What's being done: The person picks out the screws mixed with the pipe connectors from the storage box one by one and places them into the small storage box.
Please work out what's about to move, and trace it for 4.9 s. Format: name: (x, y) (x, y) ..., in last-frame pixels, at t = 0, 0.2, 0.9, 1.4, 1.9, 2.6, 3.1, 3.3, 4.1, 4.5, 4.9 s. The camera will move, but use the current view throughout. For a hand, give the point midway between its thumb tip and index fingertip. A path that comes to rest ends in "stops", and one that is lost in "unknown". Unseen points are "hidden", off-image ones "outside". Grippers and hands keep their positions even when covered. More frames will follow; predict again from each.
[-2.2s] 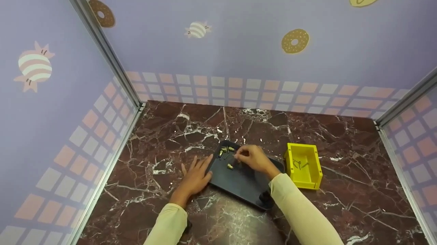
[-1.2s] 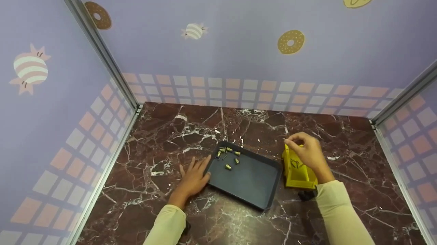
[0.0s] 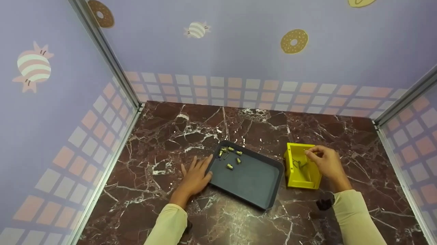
small black screw: (305, 153) (298, 163) (298, 163) hidden hidden hidden hidden hidden hidden hidden hidden
right hand: (303, 149) (303, 149) (299, 147) (278, 142) (254, 140) (233, 142) (227, 146) (226, 148) (222, 154) stops

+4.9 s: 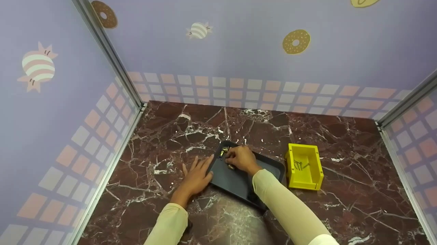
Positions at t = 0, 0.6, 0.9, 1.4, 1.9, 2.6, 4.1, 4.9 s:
small black screw: (227, 159) (227, 159) (228, 159) (231, 154) (240, 149) (263, 143) (304, 148) hidden
right hand: (223, 156) (225, 158) (225, 156) (230, 151) (238, 147) (262, 141) (302, 143) (302, 144)

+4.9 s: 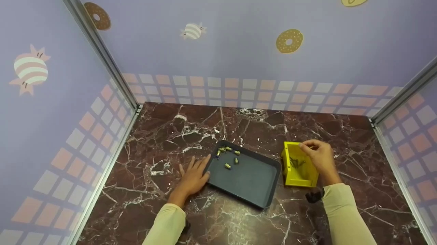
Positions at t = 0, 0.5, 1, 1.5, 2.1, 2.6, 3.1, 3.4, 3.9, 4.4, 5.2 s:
right hand: (298, 142) (292, 141) (274, 140) (256, 139) (242, 141) (230, 144) (222, 148) (220, 150) (218, 151) stops

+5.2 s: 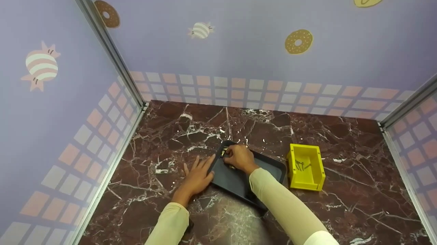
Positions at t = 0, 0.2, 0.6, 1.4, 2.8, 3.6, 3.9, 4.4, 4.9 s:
small black screw: (224, 159) (225, 159) (226, 159) (230, 157) (269, 145) (306, 150) (309, 154) stops
right hand: (223, 153) (224, 154) (225, 154) (230, 153) (269, 144) (304, 149) (307, 152) stops

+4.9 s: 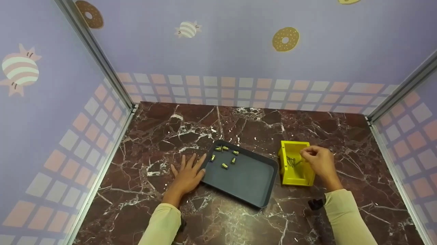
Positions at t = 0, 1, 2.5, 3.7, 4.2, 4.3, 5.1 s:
right hand: (299, 149) (298, 149) (235, 144) (217, 149) stops

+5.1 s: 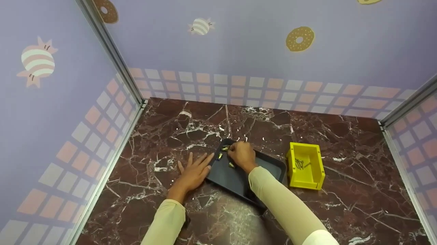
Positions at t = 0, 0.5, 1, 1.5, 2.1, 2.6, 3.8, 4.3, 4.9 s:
small black screw: (229, 151) (229, 151) (233, 148) (251, 142) (289, 141) (307, 150) (308, 155) (302, 163) hidden
right hand: (227, 149) (227, 151) (232, 146) (251, 140) (288, 139) (305, 147) (308, 151) (306, 150) (296, 149)

